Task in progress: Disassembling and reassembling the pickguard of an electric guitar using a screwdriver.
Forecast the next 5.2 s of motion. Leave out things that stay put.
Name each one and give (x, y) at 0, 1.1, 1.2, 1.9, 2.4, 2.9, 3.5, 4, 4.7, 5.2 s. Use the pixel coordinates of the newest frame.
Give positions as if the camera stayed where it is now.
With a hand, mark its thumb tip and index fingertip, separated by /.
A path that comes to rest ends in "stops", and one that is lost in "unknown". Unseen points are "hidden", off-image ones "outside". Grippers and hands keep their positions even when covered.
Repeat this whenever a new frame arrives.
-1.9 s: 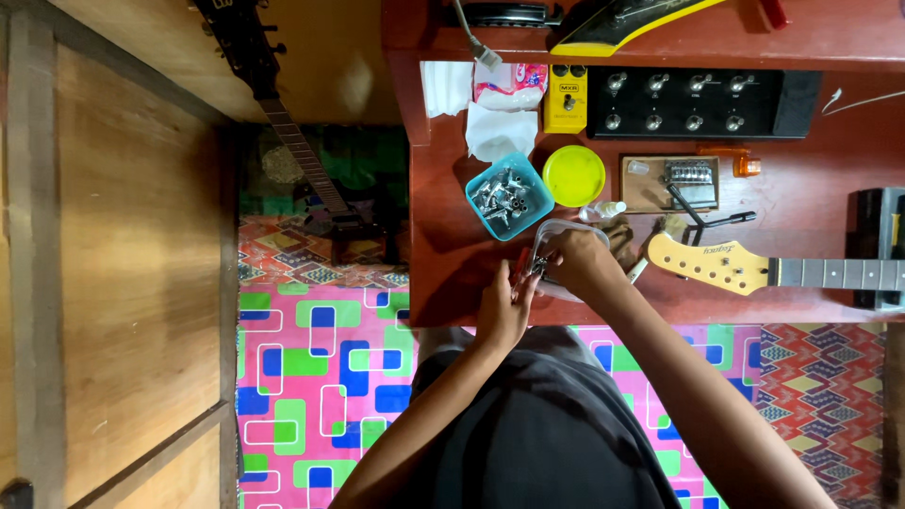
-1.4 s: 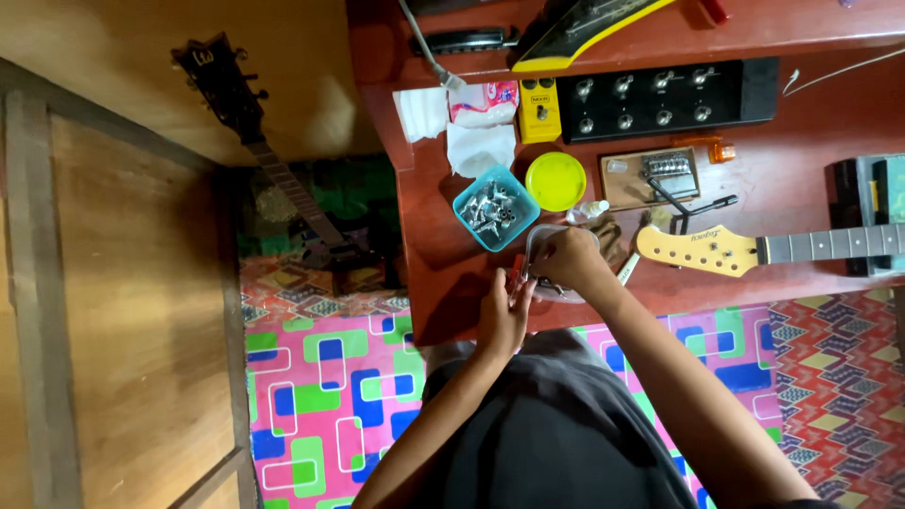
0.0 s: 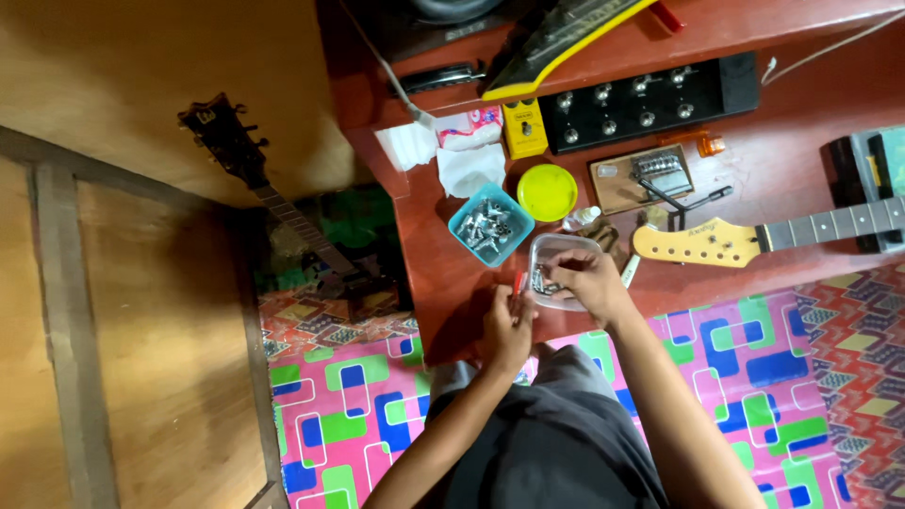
red-handled screwdriver: (518, 287) outside outside outside outside outside outside outside outside outside
left hand: (530, 291)/(524, 296) outside outside outside outside outside outside outside outside outside
right hand: (546, 273)/(546, 262) outside outside outside outside outside outside outside outside outside

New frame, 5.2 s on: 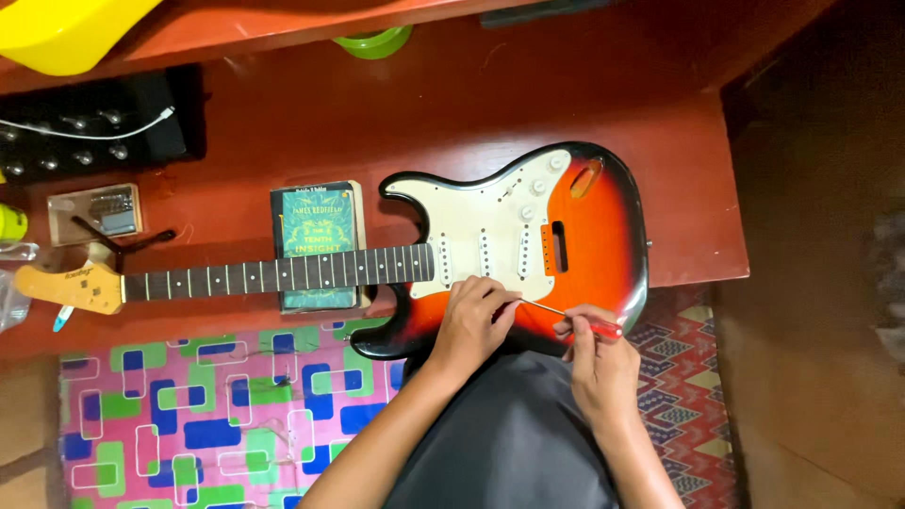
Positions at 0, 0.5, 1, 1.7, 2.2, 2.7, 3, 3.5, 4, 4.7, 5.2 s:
red-handled screwdriver: (583, 322) (582, 316) (579, 314) (584, 315) (580, 321) (562, 312) (571, 305) (551, 297) (560, 327) (553, 303) (572, 303)
small pickguard screw: (520, 298) (520, 298) (518, 297) (518, 293) (520, 293) (519, 280) hidden hidden hidden hidden hidden
left hand: (518, 304)/(518, 297) (515, 301)/(516, 300) (513, 301)/(513, 297) (512, 298)/(512, 295) (514, 298)/(516, 294) (511, 272)/(524, 259) (580, 291)/(586, 270) (562, 310)/(565, 291) (572, 338)/(570, 313) (554, 312)/(577, 303) (337, 224)/(348, 200)
right hand: (582, 320)/(569, 317) (581, 315)/(572, 312) (577, 312)/(564, 319) (579, 308)/(570, 313) (573, 318)/(565, 319) (550, 308)/(550, 308) (553, 306)/(563, 307) (552, 330)/(579, 286) (563, 339)/(594, 331) (587, 321)/(574, 304) (573, 311)/(587, 297)

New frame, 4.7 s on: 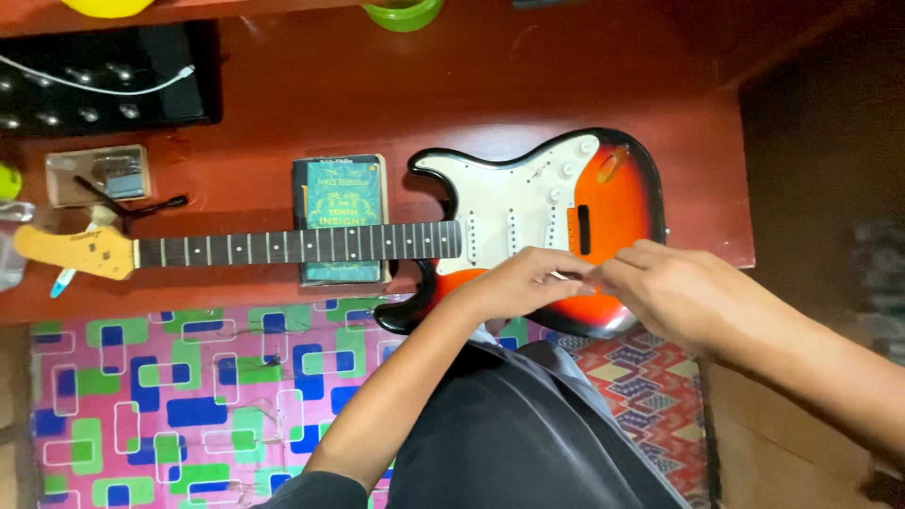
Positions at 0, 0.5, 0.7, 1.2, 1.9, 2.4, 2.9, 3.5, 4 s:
red-handled screwdriver: (583, 280) (599, 280) (610, 300) (550, 271) (529, 215) (524, 146) (525, 125) (501, 127) (498, 122)
small pickguard screw: hidden hidden hidden (345, 175) (460, 157) stops
left hand: (584, 288)/(605, 280) (369, 197)/(381, 173) (339, 202)/(336, 177) (345, 178)/(346, 172) (460, 158)/(457, 158) (459, 164)/(458, 163) stops
right hand: (616, 297)/(601, 281) (600, 287)/(613, 276) (616, 300)/(629, 297) (547, 266)/(553, 265) (537, 220)/(535, 219) (532, 147)/(530, 147) (528, 122)/(524, 118) (499, 126)/(499, 119) (493, 115)/(504, 113)

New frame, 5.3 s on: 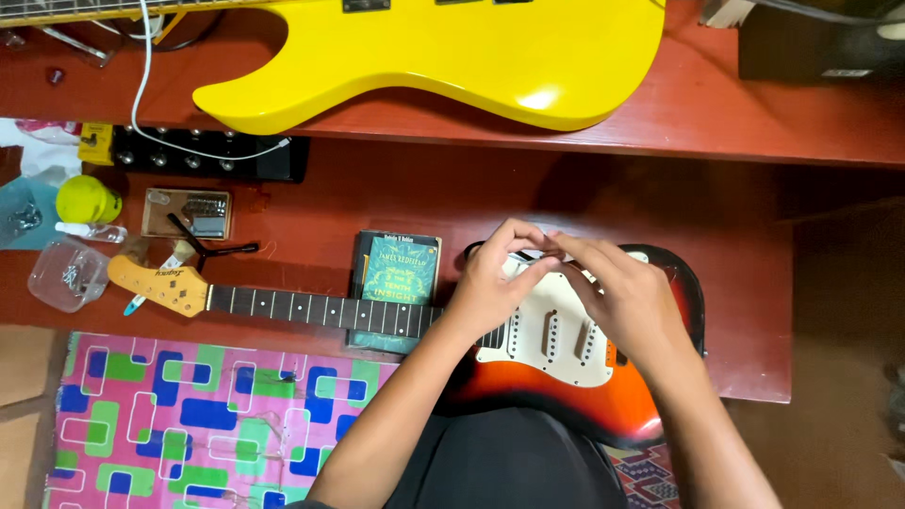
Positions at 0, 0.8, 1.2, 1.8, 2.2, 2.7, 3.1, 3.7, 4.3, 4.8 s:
red-handled screwdriver: (549, 249) (559, 250) (555, 258) (534, 259) (423, 335) (414, 346) (209, 417) (42, 440) outside outside
clear plastic tub of screws: (68, 274) (68, 274) (68, 274) (68, 274) (68, 274) (68, 274) (68, 274) (68, 274) (68, 274) (109, 272)
left hand: (553, 267)/(543, 242) (556, 278)/(560, 246) (558, 280)/(571, 265) (536, 265)/(558, 250) (427, 351)/(437, 314) (416, 358)/(422, 328) (207, 426)/(216, 404) (42, 439)/(58, 430) outside outside/(10, 287)
right hand: (566, 264)/(548, 235) (558, 244)/(572, 241) (561, 257)/(576, 256) (563, 235)/(578, 259) (457, 356)/(470, 309) (450, 353)/(464, 310) (330, 405)/(341, 368) (86, 304)/(59, 296) (77, 264)/(74, 267) (121, 268)/(121, 273)

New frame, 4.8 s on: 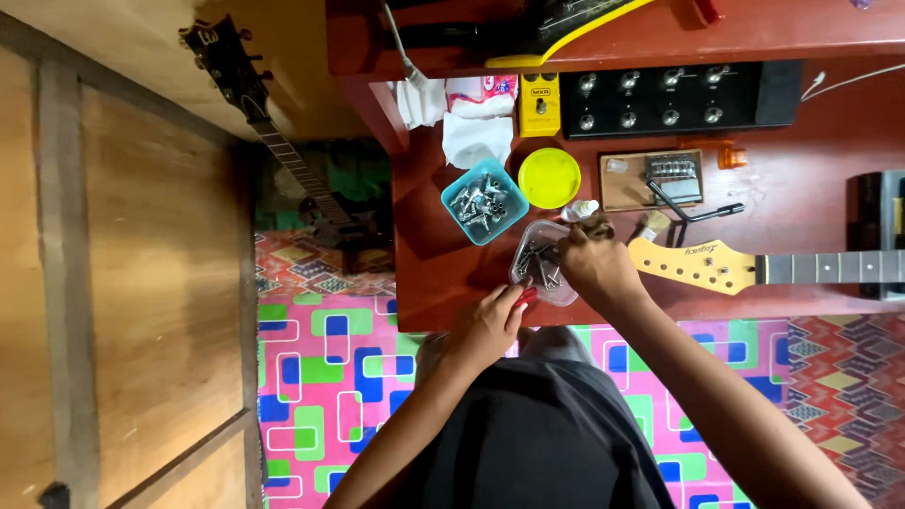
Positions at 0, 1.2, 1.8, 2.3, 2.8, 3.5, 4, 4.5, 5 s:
red-handled screwdriver: (520, 293) (525, 291) (515, 290) (514, 291) (514, 291) (514, 291) (512, 291) (513, 292) (480, 285)
left hand: (524, 307)/(526, 290) (522, 304)/(527, 288) (519, 304)/(518, 280) (518, 301)/(516, 277) (516, 306)/(513, 280) (517, 302)/(512, 278) (516, 302)/(510, 280) (518, 302)/(516, 280) (489, 294)/(494, 277)
right hand: (578, 255)/(573, 262) (568, 263)/(571, 269) (540, 260)/(541, 262) (529, 266)/(535, 270) (520, 270)/(526, 266) (524, 265)/(525, 254) (533, 258)/(533, 255) (525, 264)/(528, 250) (542, 263)/(545, 253)

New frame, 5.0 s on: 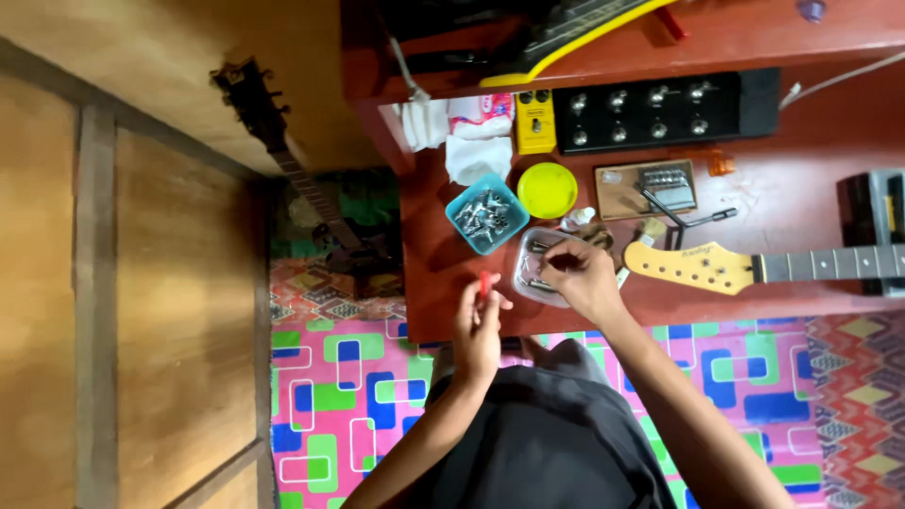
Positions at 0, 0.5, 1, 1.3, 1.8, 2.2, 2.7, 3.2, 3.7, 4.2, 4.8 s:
red-handled screwdriver: (484, 287) (693, 280) outside outside outside outside outside outside outside outside outside
left hand: (493, 295)/(497, 279) (697, 262)/(705, 264) outside outside outside outside outside outside outside outside outside
right hand: (543, 266)/(546, 256) (714, 336)/(716, 323) outside outside outside outside outside outside outside outside outside

